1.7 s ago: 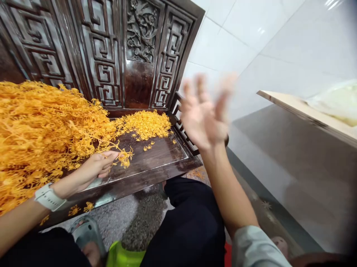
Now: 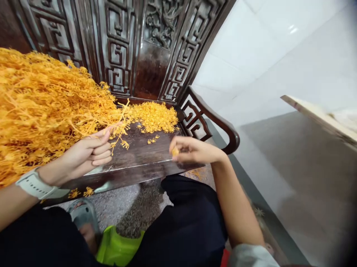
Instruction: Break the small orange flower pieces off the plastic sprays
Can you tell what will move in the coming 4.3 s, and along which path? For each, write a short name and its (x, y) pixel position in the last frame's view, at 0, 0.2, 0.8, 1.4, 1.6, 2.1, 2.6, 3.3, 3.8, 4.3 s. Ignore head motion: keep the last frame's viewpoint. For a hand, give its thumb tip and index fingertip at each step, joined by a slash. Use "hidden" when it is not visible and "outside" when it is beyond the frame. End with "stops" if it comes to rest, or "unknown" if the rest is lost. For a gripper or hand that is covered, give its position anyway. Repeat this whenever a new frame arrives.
orange plastic flower spray: (118, 129) (124, 136) (131, 154) (121, 150) (120, 161) (116, 143) (130, 139) (126, 151) (113, 142) (115, 142)
small orange flower piece: hidden hidden hidden (150, 145) (157, 152) (214, 251) hidden hidden hidden hidden
small orange flower piece: hidden hidden hidden hidden hidden hidden (153, 142) (147, 150) (163, 124) (180, 97)
left hand: (113, 137)/(112, 137) (118, 138)/(113, 142) (134, 158)/(116, 168) (121, 158)/(114, 165) (124, 164)/(114, 177) (109, 145)/(106, 150) (119, 143)/(120, 150) (128, 160)/(118, 165) (107, 154)/(99, 156) (107, 146)/(104, 153)
right hand: (177, 161)/(173, 156) (219, 185)/(192, 170) (142, 157)/(137, 150) (147, 154)/(158, 158) (154, 161)/(161, 162) (213, 257)/(209, 240) (162, 127)/(157, 130) (146, 135)/(148, 155) (175, 124)/(180, 136) (180, 110)/(171, 119)

